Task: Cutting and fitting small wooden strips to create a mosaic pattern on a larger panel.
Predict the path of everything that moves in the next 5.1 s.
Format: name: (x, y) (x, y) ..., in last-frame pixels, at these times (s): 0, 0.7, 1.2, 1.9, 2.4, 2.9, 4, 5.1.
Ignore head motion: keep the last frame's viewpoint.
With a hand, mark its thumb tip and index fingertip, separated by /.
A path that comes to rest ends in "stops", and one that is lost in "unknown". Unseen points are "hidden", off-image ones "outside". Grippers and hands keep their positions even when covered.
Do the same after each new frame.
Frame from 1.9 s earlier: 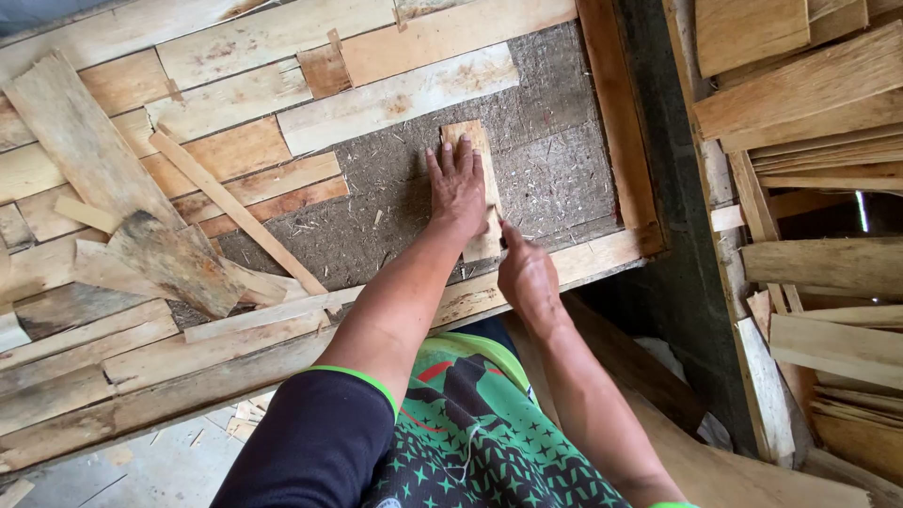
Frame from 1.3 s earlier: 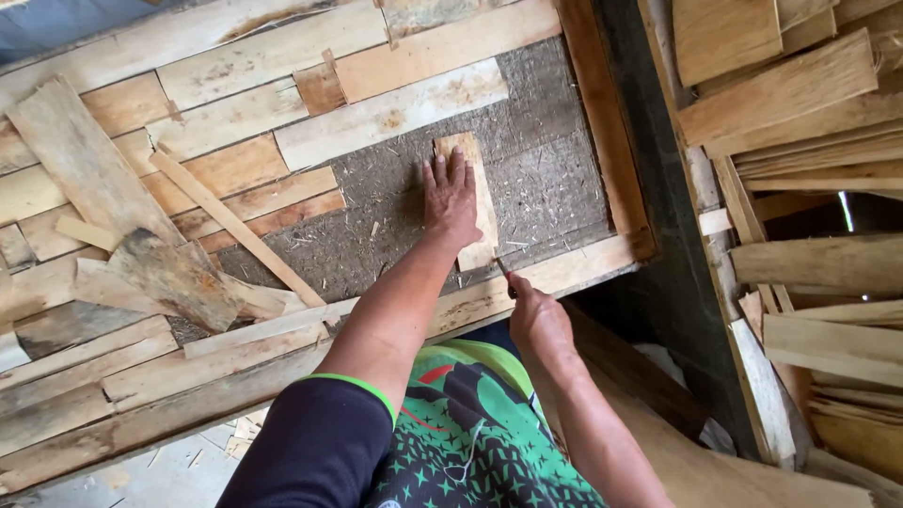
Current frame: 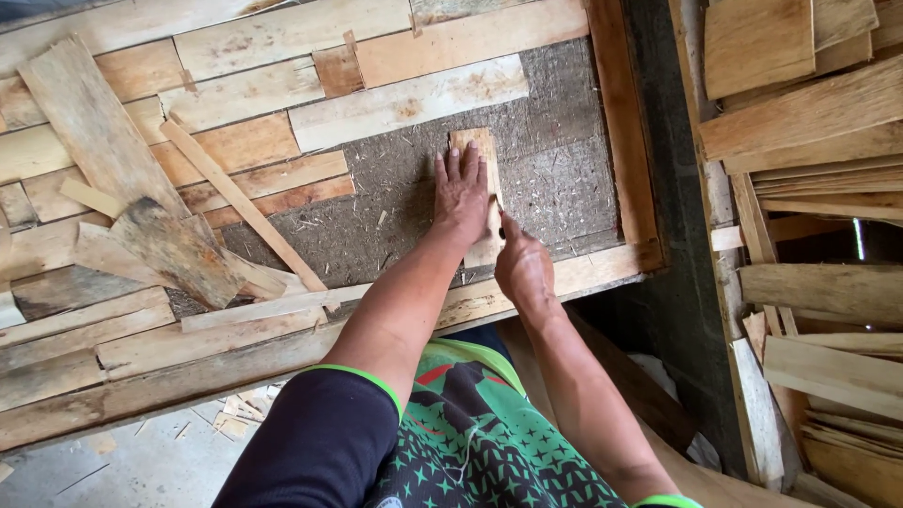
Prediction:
red utility knife: (502, 220) (523, 280) (535, 214) (496, 177) (537, 211) (516, 207) (536, 191) (474, 199)
tan rectangular veneer piece: (480, 196) (483, 206) (482, 204) (480, 202) (482, 201) (466, 193) (474, 190) (446, 259)
left hand: (485, 209)/(481, 151) (488, 247)/(482, 164) (489, 242)/(481, 160) (489, 243)/(482, 159) (488, 229)/(479, 158) (450, 234)/(445, 214) (411, 229)/(408, 218) (392, 245)/(391, 237)
right hand: (514, 242)/(507, 222) (534, 299)/(526, 273) (543, 236)/(543, 208) (514, 198)/(509, 160) (526, 241)/(518, 231) (460, 254)/(503, 215) (503, 252)/(523, 203) (452, 244)/(451, 242)

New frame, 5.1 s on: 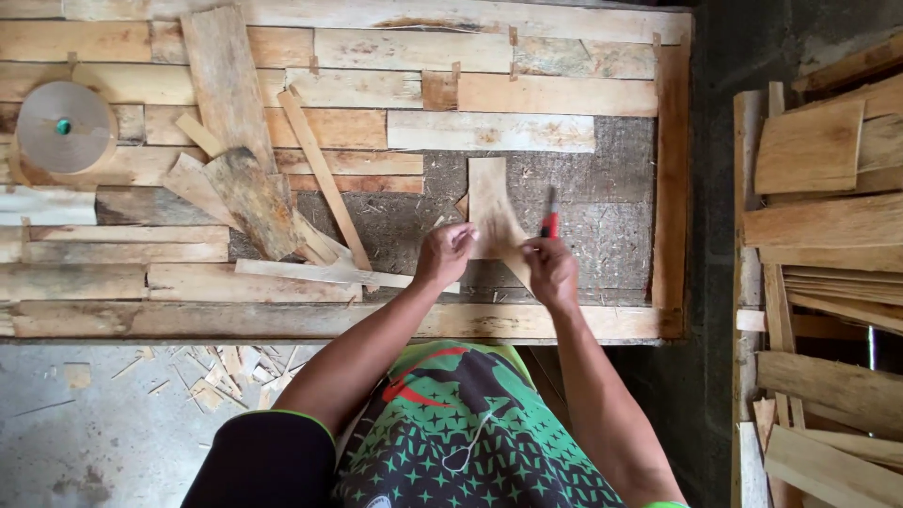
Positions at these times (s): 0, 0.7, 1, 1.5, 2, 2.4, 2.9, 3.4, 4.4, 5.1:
red utility knife: (550, 220) (488, 195) (504, 192) (537, 195) (562, 211) (582, 224) (583, 248) stops
brown-stained veneer piece: (491, 206) (465, 198) (476, 191) (488, 211) (510, 198) (543, 164) (626, 150) (646, 137) stops
left hand: (474, 235)/(472, 229) (222, 366)/(237, 367) (224, 389)/(233, 388) (118, 391)/(99, 414) (451, 239)/(447, 225) (496, 184)/(497, 178) (584, 149)/(580, 141) (601, 139)/(596, 132) (617, 166)/(622, 131) (612, 162)/(620, 132)
right hand: (525, 249)/(524, 248) (443, 252)/(457, 217) (457, 231)/(472, 222) (494, 226)/(499, 219) (505, 222)/(505, 215) (583, 247)/(573, 254) (674, 197)/(675, 193) (686, 157)/(704, 134) (680, 161)/(694, 138) (684, 161)/(697, 137)

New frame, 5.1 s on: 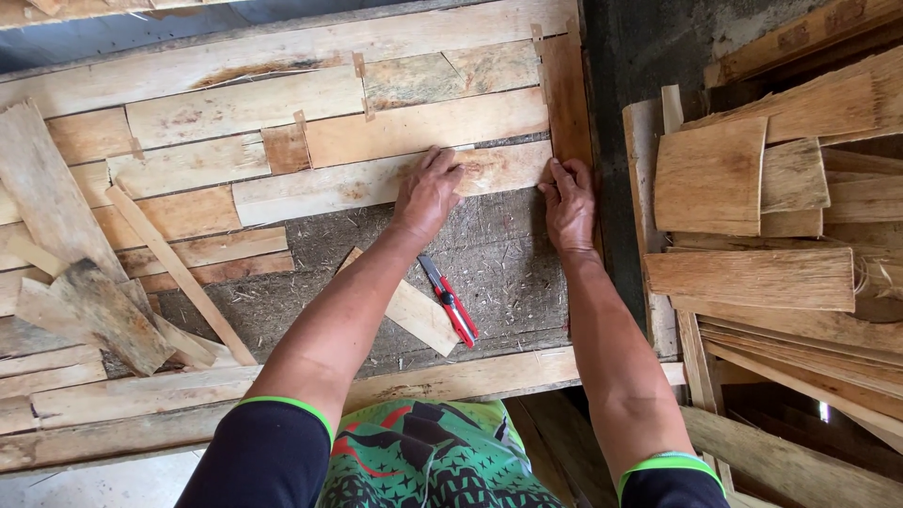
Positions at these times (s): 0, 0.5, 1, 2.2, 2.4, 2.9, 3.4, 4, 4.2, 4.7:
red utility knife: (447, 301) (447, 301) (447, 301) (449, 295) (498, 272) (480, 184) (475, 179) (473, 175) (472, 174) (470, 188)
left hand: (460, 202)/(462, 168) (457, 200)/(461, 170) (457, 197)/(463, 168) (453, 182)/(451, 165) (456, 187)/(455, 165) (446, 196)/(452, 162) (443, 194)/(453, 163) (441, 201)/(437, 217) (434, 202)/(435, 218) (440, 199)/(445, 204)
right hand: (545, 184)/(551, 160) (547, 182)/(551, 160) (548, 183)/(549, 160) (447, 311)/(459, 300) (485, 287)/(499, 280) (486, 213)/(492, 182) (489, 210)/(488, 175) (497, 208)/(488, 172) (498, 203)/(490, 171) (496, 222)/(481, 185)

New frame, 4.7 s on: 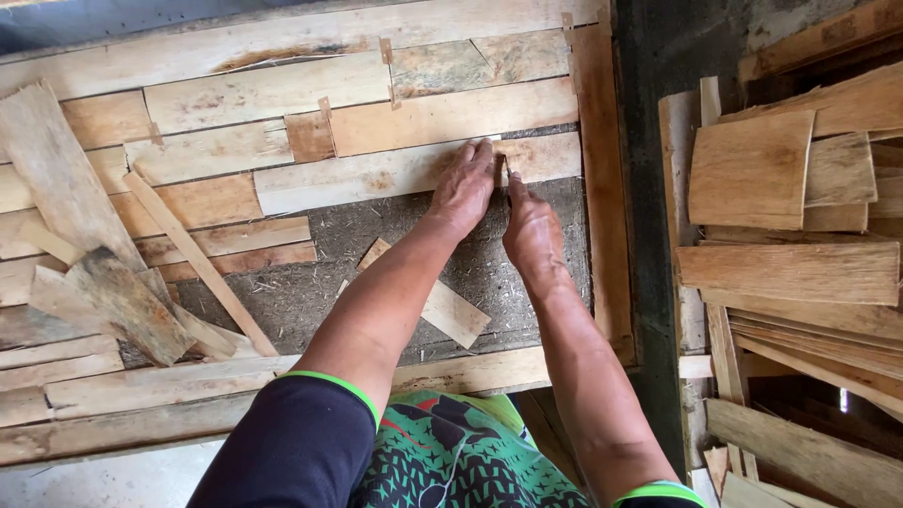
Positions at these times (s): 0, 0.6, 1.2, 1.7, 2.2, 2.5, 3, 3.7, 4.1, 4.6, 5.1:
red utility knife: (505, 176) (509, 200) (518, 219) (520, 179) (514, 170) (513, 167) (520, 193) (527, 205) (516, 172) (516, 167) (514, 178)
left hand: (473, 187)/(478, 192) (477, 180)/(483, 182) (489, 177)/(485, 183) (479, 183)/(478, 200) (489, 177)/(480, 199) (473, 187)/(476, 199) (487, 182)/(486, 192) (480, 182)/(490, 157) (483, 184)/(485, 188) (484, 182)/(482, 199) (481, 179)/(488, 169)
right hand: (533, 211)/(518, 173) (531, 226)/(522, 198) (536, 244)/(526, 207) (527, 211)/(530, 176) (520, 200)/(523, 166) (534, 187)/(528, 157) (554, 207)/(537, 176) (536, 232)/(533, 201) (519, 201)/(524, 168) (533, 193)/(525, 162) (535, 205)/(521, 171)

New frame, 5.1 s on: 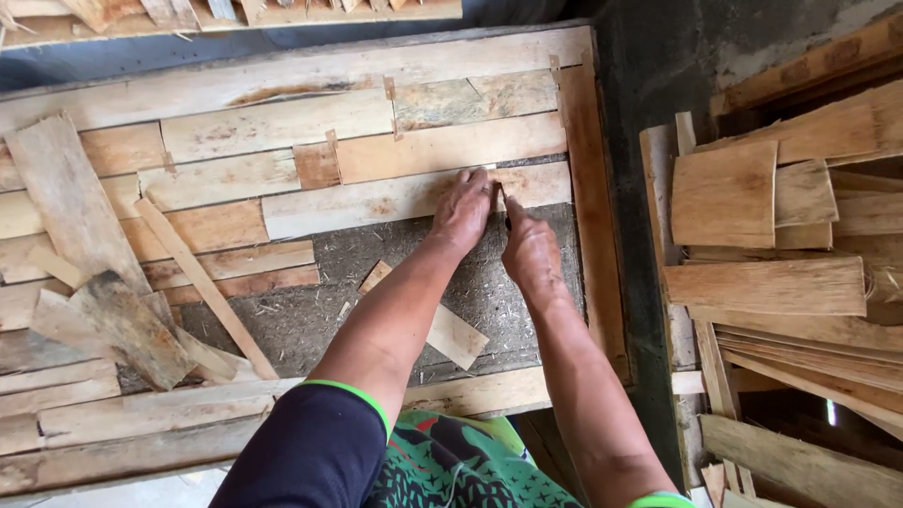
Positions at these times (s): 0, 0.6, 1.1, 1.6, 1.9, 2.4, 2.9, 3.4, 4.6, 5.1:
red utility knife: (505, 206) (519, 226) (505, 198) (504, 190) (506, 210) (515, 280) (519, 320) hidden (528, 337) (528, 337)
brown-stained veneer piece: (522, 186) (524, 190) (522, 189) (525, 185) (522, 192) (519, 194) (515, 199) (490, 301) (382, 330) (389, 340)
left hand: (474, 207)/(481, 198) (474, 207)/(481, 179) (477, 212)/(478, 212) (469, 213)/(474, 225) (475, 210)/(482, 207) (479, 203)/(483, 196) (471, 207)/(486, 188) (453, 305)/(455, 283) (355, 336)/(350, 328) (362, 333)/(358, 324)
right hand: (525, 231)/(512, 199) (529, 252)/(526, 225) (511, 226)/(514, 196) (522, 214)/(512, 187) (525, 227)/(518, 209) (526, 306)/(523, 285) (512, 342)/(536, 328) (522, 282)/(514, 267) (378, 334)/(383, 320) (370, 348)/(381, 330)

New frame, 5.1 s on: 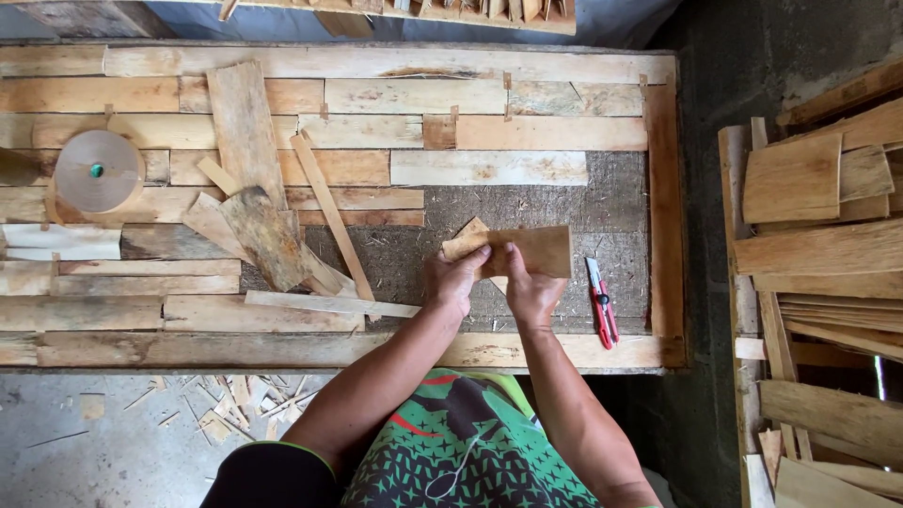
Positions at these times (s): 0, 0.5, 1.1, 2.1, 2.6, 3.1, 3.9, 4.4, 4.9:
brown-stained veneer piece: (515, 251) (533, 248) (530, 239) (535, 239) (577, 224) (647, 175) (640, 157) stops
small veneer offcut: hidden (464, 257) hidden hidden (441, 277) stops
left hand: (486, 248)/(481, 243) (480, 252)/(480, 241) (483, 263)/(476, 254) (507, 240)/(511, 238) (554, 223)/(555, 219) (597, 183)/(601, 170) (586, 177)/(603, 157) stops
right hand: (508, 246)/(517, 236) (530, 245)/(526, 239) (525, 236)/(525, 230) (565, 232)/(571, 203) (656, 181)/(645, 167) (666, 186)/(678, 179) (660, 166)/(673, 159) (642, 168)/(674, 156) (640, 173)/(671, 160)

